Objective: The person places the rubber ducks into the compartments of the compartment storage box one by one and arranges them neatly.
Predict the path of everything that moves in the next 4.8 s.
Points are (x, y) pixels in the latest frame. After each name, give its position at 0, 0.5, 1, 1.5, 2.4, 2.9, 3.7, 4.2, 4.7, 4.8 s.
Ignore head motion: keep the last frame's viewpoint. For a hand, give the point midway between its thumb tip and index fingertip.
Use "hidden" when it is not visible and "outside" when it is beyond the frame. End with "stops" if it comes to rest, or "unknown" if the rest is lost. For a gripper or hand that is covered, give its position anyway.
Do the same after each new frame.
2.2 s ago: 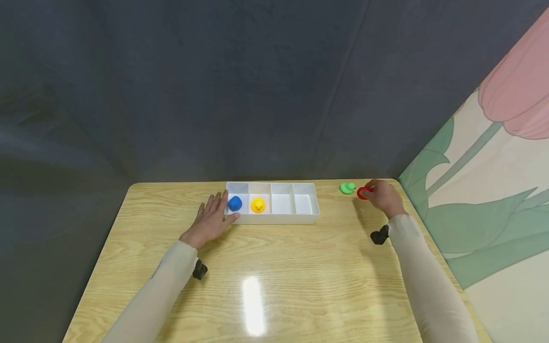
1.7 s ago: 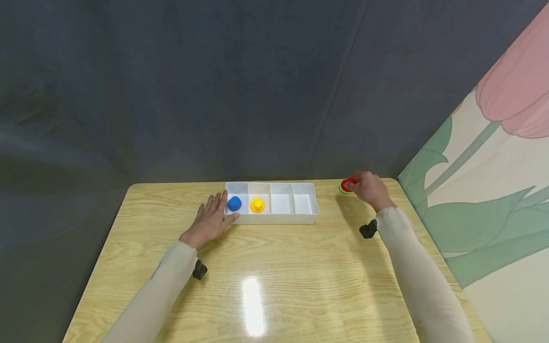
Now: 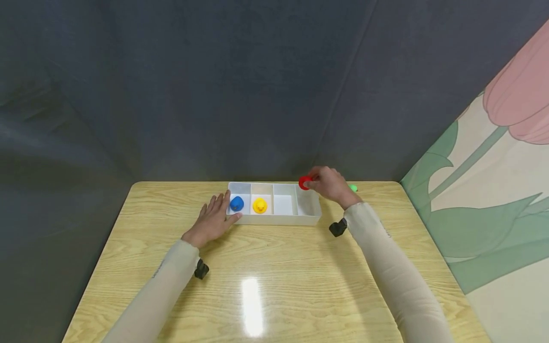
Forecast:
red rubber duck: (305, 182) (297, 185) (287, 192) (282, 196) (280, 199) (284, 204) stops
right hand: (312, 183) (303, 186) (292, 193) (287, 197) (285, 200) (288, 196) (289, 202) (289, 203) (287, 201) (287, 199)

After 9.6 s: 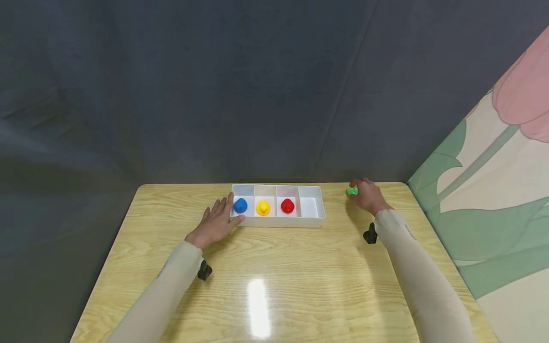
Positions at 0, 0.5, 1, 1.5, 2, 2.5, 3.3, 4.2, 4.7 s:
green rubber duck: (353, 191) (351, 193) (347, 199) (346, 202) (347, 202) (350, 197) (345, 187) (330, 184) (322, 186)
right hand: (357, 191) (357, 193) (353, 197) (353, 199) (353, 200) (356, 196) (350, 188) (335, 186) (327, 189)

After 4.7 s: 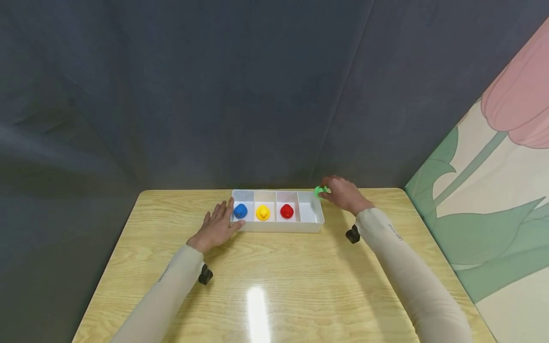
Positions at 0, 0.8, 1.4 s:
green rubber duck: (321, 191) (310, 196) (307, 202)
right hand: (325, 193) (315, 199) (311, 204)

